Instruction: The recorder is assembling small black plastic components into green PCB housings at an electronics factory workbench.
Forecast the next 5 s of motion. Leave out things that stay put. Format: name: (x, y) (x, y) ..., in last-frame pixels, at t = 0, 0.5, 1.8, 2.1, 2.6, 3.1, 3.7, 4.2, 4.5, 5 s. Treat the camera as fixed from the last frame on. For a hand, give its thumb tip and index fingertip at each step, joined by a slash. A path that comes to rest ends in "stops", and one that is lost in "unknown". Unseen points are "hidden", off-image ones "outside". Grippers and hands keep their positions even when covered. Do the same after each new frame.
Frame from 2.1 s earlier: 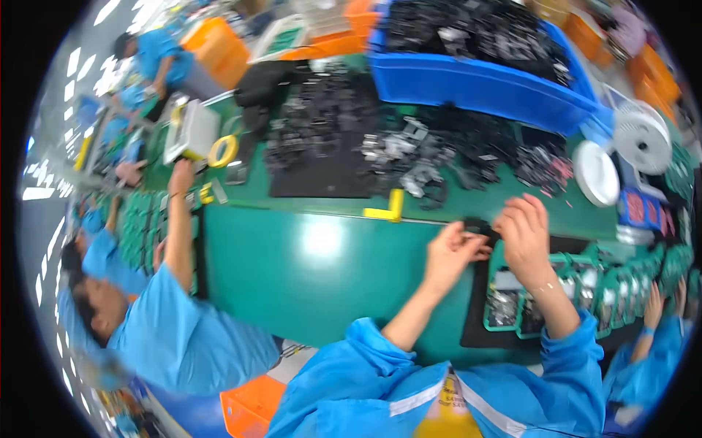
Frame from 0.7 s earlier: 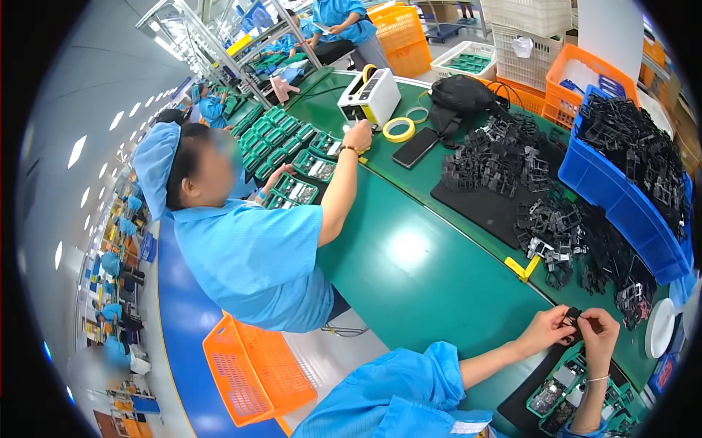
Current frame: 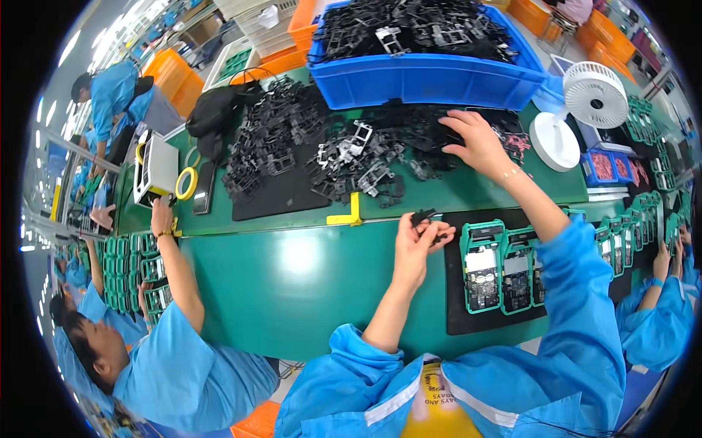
black plastic bracket: (427, 222) (420, 222) (409, 242) stops
left hand: (434, 224)/(427, 218) (427, 226)/(428, 218) (378, 365)/(383, 358) (423, 334)/(421, 323) (438, 390)/(457, 382) (427, 397)/(433, 388) (404, 382)/(410, 372) (400, 370)/(383, 346) (388, 375)/(307, 343) (436, 295)/(449, 281)
right hand: (448, 140)/(447, 122) (455, 121)/(457, 120) (470, 314)/(470, 304) (460, 324)/(461, 315) (443, 341)/(440, 338) (428, 381)/(422, 362) (425, 404)/(408, 410) (413, 406)/(406, 402) (408, 402)/(400, 395) (389, 391)/(377, 381)

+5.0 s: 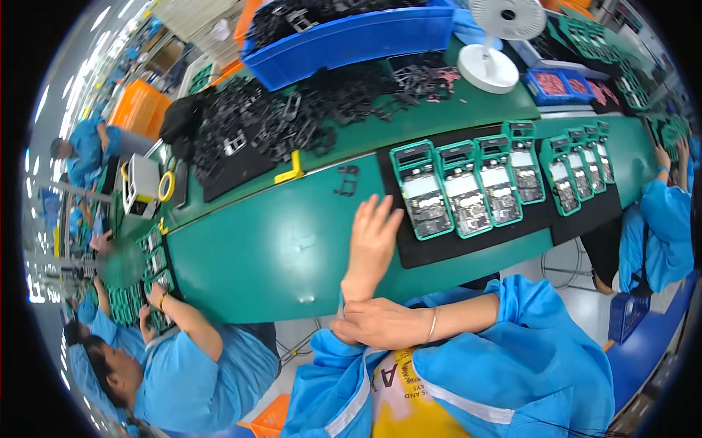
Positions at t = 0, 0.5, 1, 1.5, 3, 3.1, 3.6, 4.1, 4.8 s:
black plastic bracket: (347, 181) (347, 181) (347, 181) (347, 181) (363, 149) (368, 155) (377, 159) (378, 156) (383, 158)
black mat with four green housings: (466, 195) (466, 195) (499, 176) (563, 123) stops
left hand: (389, 230)/(397, 212) (396, 197)/(358, 171) (414, 203)/(389, 179) (491, 187)/(492, 168) (365, 152)/(361, 149) (368, 157)/(365, 154) (378, 159)/(375, 156) (384, 159)/(381, 154) (393, 161)/(388, 156)
right hand: (354, 335)/(338, 322) (457, 251)/(455, 243) (467, 252)/(464, 245) (521, 188)/(520, 179) (383, 163)/(380, 157) (401, 159)/(398, 154) (463, 102)/(465, 101) (403, 152)/(405, 149) (407, 155)/(408, 151)

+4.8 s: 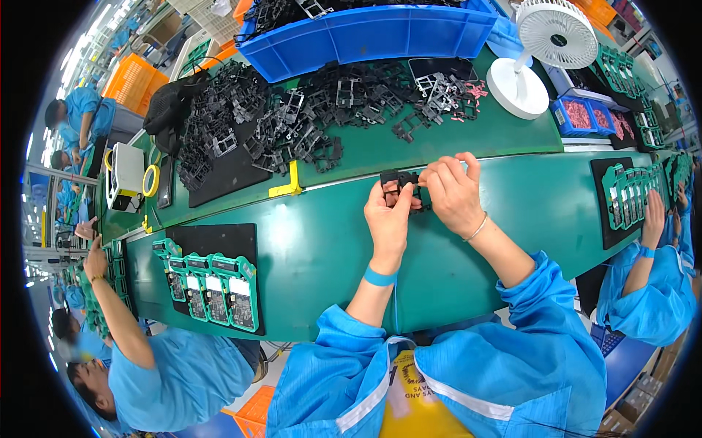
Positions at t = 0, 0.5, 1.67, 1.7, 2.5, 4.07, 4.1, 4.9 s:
black plastic bracket: (401, 186) (398, 183) (262, 353) (262, 351) (181, 308) (178, 295) (177, 291) (238, 315)
black mat with four green housings: (213, 281) (213, 281) (212, 289) (212, 288) (270, 269) (219, 284) stops
black plastic bracket: hidden hidden hidden hidden (149, 203) (149, 203) (149, 203) (173, 188)
left hand: (409, 186)/(404, 179) (407, 183)/(401, 177) (249, 363)/(250, 358) (248, 362)/(249, 357) (159, 311)/(162, 301) (158, 297)/(161, 291) (157, 296)/(161, 289) (167, 195)/(161, 181)
right hand: (427, 182)/(429, 178) (422, 181)/(417, 171) (250, 279)/(260, 276) (252, 278)/(261, 275) (317, 278)/(342, 251) (178, 313)/(171, 301) (172, 316)/(165, 300) (222, 334)/(219, 331)

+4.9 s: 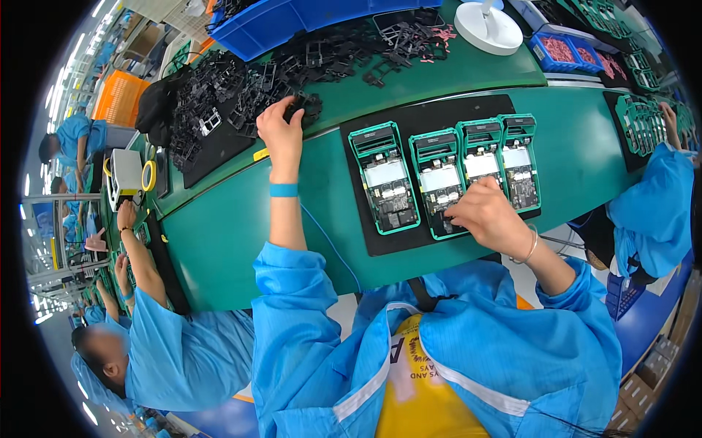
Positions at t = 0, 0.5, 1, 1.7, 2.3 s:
black plastic bracket: (304, 108) (313, 131) (443, 169) (487, 198) (486, 199)
black plastic bracket: hidden hidden (309, 113) (323, 105) (319, 115)
left hand: (299, 114)/(290, 99) (310, 129)/(301, 117) (411, 178)/(425, 166) (308, 111)/(304, 103) (286, 113)/(281, 104)
right hand: (459, 223)/(456, 221) (457, 220)/(455, 215) (463, 176)/(451, 151) (495, 210)/(482, 190) (493, 212)/(477, 182)

